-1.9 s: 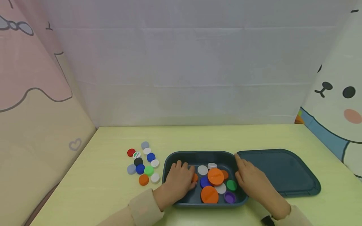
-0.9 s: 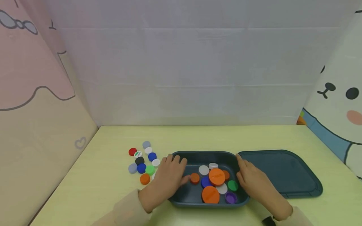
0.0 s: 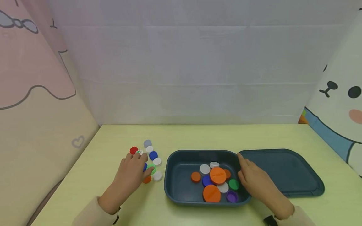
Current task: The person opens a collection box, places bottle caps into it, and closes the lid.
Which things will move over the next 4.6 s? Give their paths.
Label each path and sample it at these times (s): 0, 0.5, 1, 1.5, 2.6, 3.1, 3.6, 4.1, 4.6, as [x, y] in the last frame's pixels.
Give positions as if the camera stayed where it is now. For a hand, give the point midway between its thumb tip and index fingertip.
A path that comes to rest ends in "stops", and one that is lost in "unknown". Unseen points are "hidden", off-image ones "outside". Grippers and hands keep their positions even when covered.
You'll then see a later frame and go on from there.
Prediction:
small orange bottle cap: [147, 179] [147, 179] [146, 177] [147, 176] [167, 159] [184, 166] [189, 176] [188, 178] [188, 179]
left hand: [148, 168] [145, 176] [145, 179] [145, 178] [164, 163] [183, 168] [186, 176] [186, 179] [187, 176]

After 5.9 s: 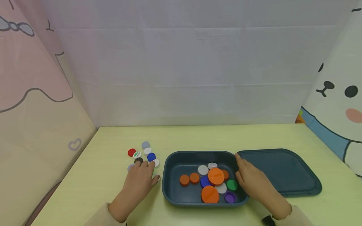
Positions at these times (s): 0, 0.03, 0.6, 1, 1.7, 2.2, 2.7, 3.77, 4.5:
white bottle cap: [155, 178] [155, 178] [155, 178] [157, 178] [156, 177] [155, 164] [163, 159] [188, 169] [188, 171]
left hand: [155, 174] [155, 174] [154, 179] [154, 180] [154, 178] [151, 168] [160, 163] [185, 170] [185, 171]

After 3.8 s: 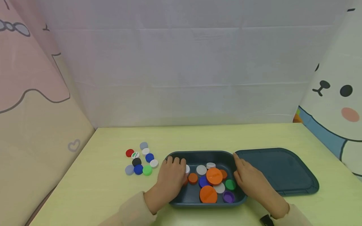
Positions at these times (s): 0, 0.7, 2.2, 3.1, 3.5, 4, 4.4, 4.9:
left hand: [184, 171] [183, 171] [160, 162] [147, 168] [146, 170] [146, 172] [146, 172] [147, 166]

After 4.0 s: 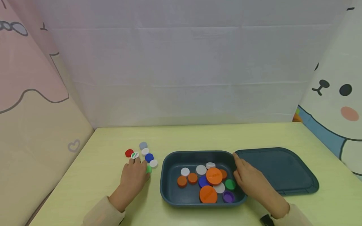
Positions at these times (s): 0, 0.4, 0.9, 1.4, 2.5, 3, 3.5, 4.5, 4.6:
light green bottle cap: [148, 169] [148, 169] [149, 165] [155, 161] [189, 181] [191, 187] stops
left hand: [146, 172] [146, 172] [146, 167] [153, 164] [188, 182] [191, 189] [190, 190] [173, 172] [169, 170]

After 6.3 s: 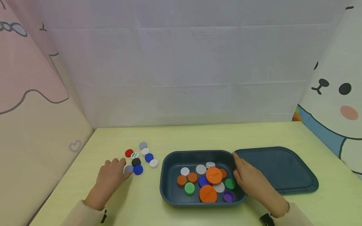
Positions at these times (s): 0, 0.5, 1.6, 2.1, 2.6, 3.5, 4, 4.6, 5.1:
pale lavender bottle cap: [128, 169] [129, 170] [131, 164] [143, 158] [162, 158] [189, 169] stops
left hand: [127, 171] [128, 173] [129, 167] [140, 160] [159, 161] [188, 171] [189, 171] [182, 170] [170, 164]

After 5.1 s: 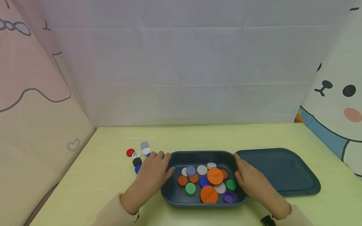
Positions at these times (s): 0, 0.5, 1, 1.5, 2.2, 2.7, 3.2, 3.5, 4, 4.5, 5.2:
dark blue bottle cap: [139, 169] [139, 169] [139, 169] [140, 169] [141, 169] [141, 166] [149, 159] [158, 159] [176, 167] [185, 180] [187, 188]
left hand: [171, 164] [154, 162] [142, 166] [138, 170] [138, 171] [139, 167] [146, 162] [155, 163] [173, 169] [183, 180] [185, 189]

